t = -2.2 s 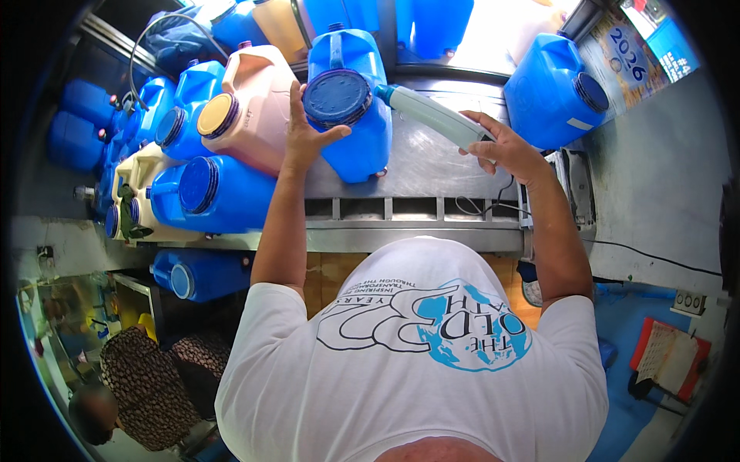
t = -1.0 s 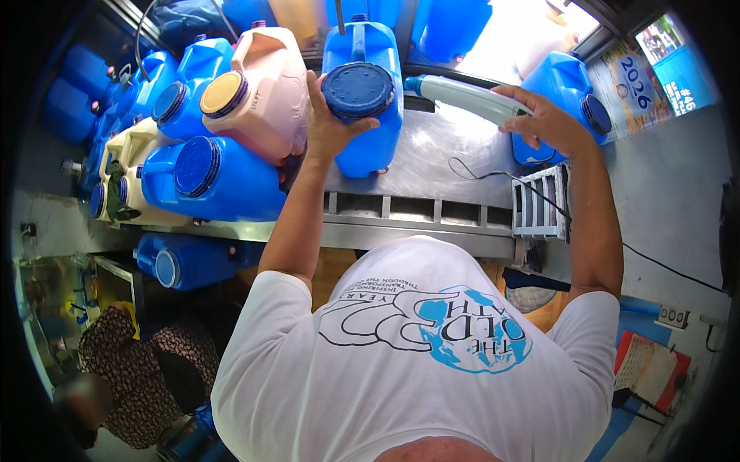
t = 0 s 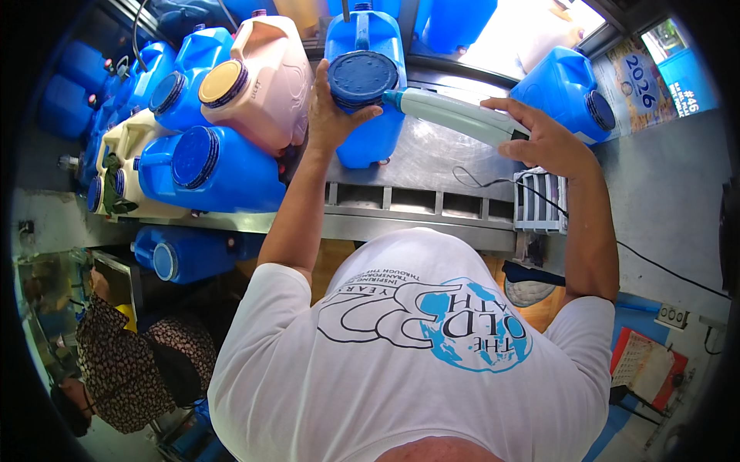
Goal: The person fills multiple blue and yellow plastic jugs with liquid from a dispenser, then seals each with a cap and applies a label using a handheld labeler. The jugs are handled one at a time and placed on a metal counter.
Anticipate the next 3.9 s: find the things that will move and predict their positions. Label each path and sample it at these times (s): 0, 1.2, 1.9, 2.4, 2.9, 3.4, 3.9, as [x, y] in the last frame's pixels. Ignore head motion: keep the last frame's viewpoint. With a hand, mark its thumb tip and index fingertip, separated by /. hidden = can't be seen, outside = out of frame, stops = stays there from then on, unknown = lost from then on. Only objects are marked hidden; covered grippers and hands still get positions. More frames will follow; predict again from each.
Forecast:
pale corded heat gun with teal nozzle: [456, 115] [416, 107] [389, 44] [383, 38] [470, 101] [445, 140] [445, 142]
left hand: [380, 113]/[323, 63] [383, 113]/[313, 72] [351, 106]/[307, 66] [316, 84]/[315, 54] [318, 62]/[339, 43] [297, 62]/[316, 53] [287, 92]/[301, 78]
right hand: [503, 151]/[486, 106] [469, 146]/[447, 93] [426, 56]/[414, 24] [413, 46]/[411, 18] [507, 132]/[497, 94] [483, 179]/[472, 138] [479, 179]/[471, 144]

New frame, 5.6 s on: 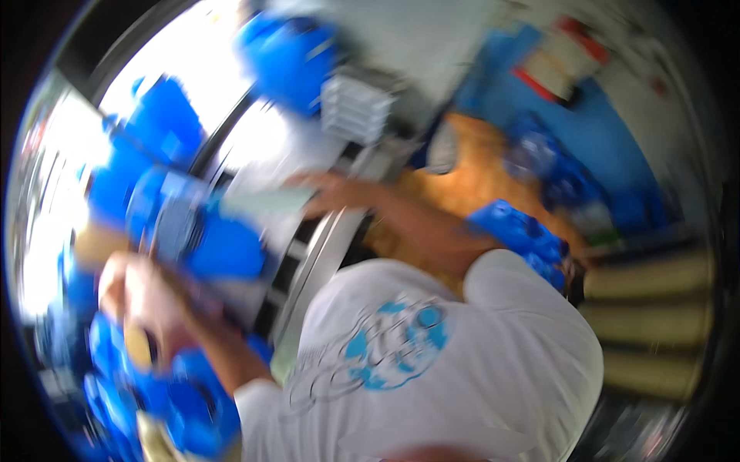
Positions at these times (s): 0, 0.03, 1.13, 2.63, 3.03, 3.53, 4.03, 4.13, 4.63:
pale corded heat gun with teal nozzle: [261, 204] [260, 204] [252, 220] [240, 243] [229, 192] [373, 64] stops
left hand: [147, 257]/[141, 231] [151, 259]/[144, 233] [152, 252]/[151, 240] [151, 281]/[148, 257] [180, 256]/[156, 257] [194, 259]/[158, 269] [203, 254]/[159, 265] [210, 240]/[157, 255] [205, 248]/[159, 257]
right hand: [301, 224]/[279, 200] [305, 221]/[283, 197] [312, 222]/[286, 198] [307, 241]/[272, 211] [296, 194]/[264, 169] [394, 78]/[385, 70] [387, 81]/[391, 74] [388, 82]/[394, 70] [253, 149]/[237, 133]

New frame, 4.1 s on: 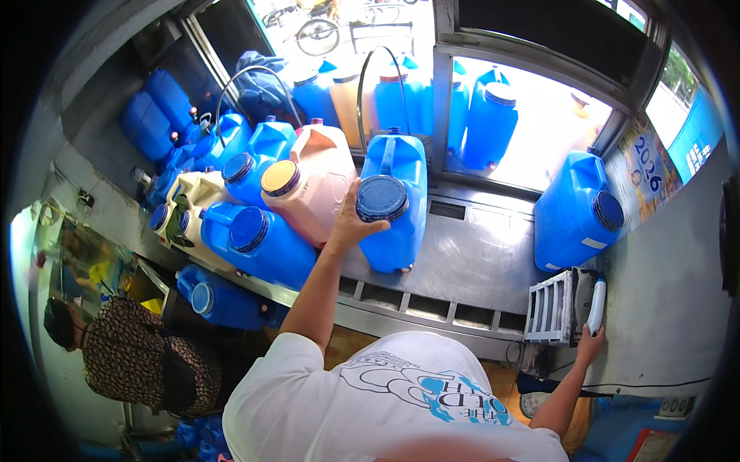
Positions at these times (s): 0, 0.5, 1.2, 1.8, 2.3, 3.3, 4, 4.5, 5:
blue plastic jug with dark blue cap: [392, 203] [389, 204] [387, 200] [384, 200] [388, 199] [381, 198] [398, 201] [391, 216] [405, 248]
left hand: [381, 228]/[354, 182] [373, 226]/[353, 183] [389, 237]/[362, 190] [372, 236]/[347, 191] [383, 234]/[360, 180] [388, 234]/[397, 179] [394, 237]/[402, 186] [393, 227]/[401, 184] [407, 296]/[421, 249]
right hand: [587, 325]/[601, 324] [471, 239]/[479, 217] [387, 199]/[391, 180] [410, 193]/[420, 180] [395, 194]/[409, 180] [392, 202]/[412, 185] [438, 242]/[427, 256] [430, 243]/[414, 250] [440, 287]/[421, 295]

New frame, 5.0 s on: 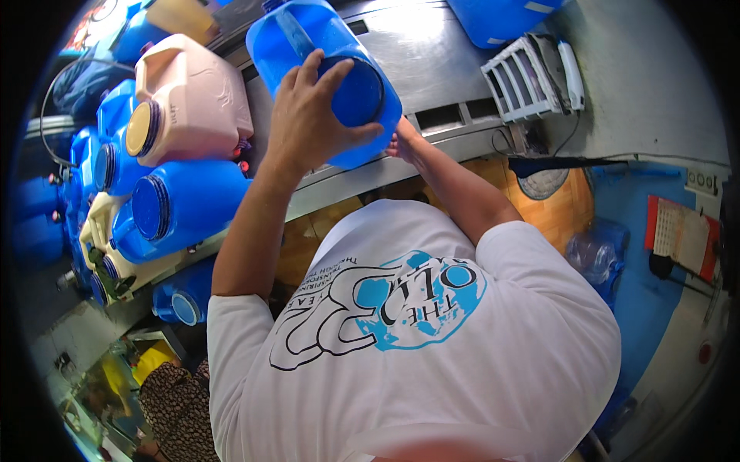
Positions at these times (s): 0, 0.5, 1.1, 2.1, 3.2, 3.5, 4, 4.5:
blue plastic jug with dark blue cap: [326, 83] [390, 122] [383, 129] [440, 174] [495, 293] [499, 304] [493, 307] [503, 317]
left hand: [367, 126]/[351, 59] [403, 79]/[369, 41] [328, 19]/[314, 28] [412, 167]/[394, 161] [483, 284]/[480, 274] [486, 297]/[486, 291] [483, 302]/[486, 294] [490, 285]/[491, 272]
right hand: [389, 105]/[373, 125] [447, 137]/[424, 149] [442, 155]/[433, 162] [410, 313]/[402, 316] [380, 378]/[375, 376] [366, 380]/[359, 379] [390, 388]/[384, 386] [439, 380]/[434, 378]

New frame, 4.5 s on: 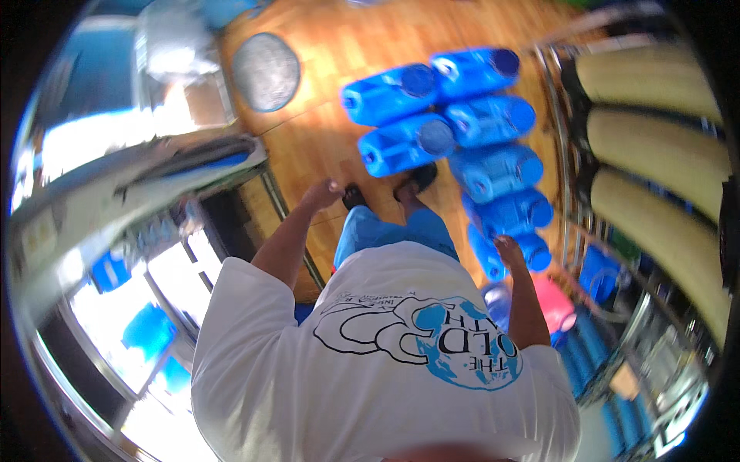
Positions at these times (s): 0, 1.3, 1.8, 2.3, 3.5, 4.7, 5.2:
yellow plastic jug: outside outside outside outside [185, 412] [193, 403] [202, 385]
left hand: [343, 194]/[334, 186] [327, 327]/[336, 325] [335, 404]/[343, 398] [267, 410]/[268, 426] [219, 388]/[217, 406] stops
right hand: [493, 240]/[497, 238] [280, 162]/[287, 153] [261, 213]/[262, 201] [263, 277]/[260, 264] [193, 345]/[198, 336] [187, 353]/[191, 345] [200, 348]/[205, 343]

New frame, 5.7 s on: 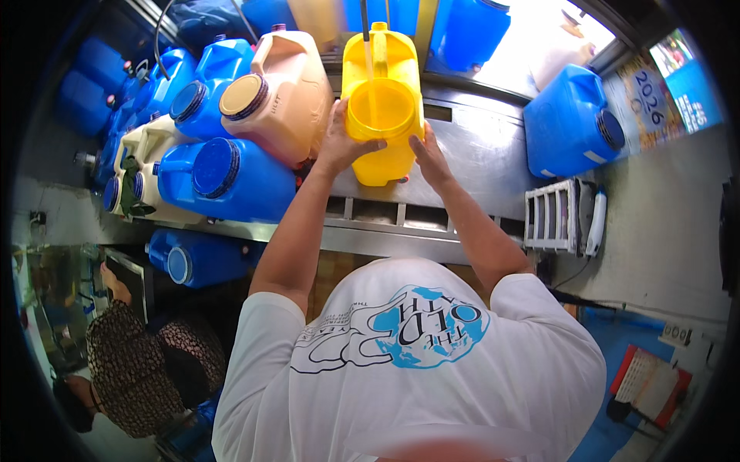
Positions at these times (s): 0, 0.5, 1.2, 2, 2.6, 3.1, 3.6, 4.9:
small purple plastic seal: hidden hidden hidden hidden hidden hidden [555, 254] [520, 253]
left hand: [384, 145]/[351, 98] [382, 136]/[361, 100] [352, 217]/[332, 193] [371, 280]/[354, 269] [383, 284]/[366, 273] [377, 302]/[362, 300] [389, 281]/[375, 273] [518, 264]/[514, 259]
right hand: [412, 136]/[417, 121] [413, 180]/[417, 170] [524, 276]/[526, 271] [556, 249]/[554, 247] [551, 263]/[553, 263] [547, 249]/[552, 250] [556, 254]/[557, 255] [536, 284]/[531, 281]

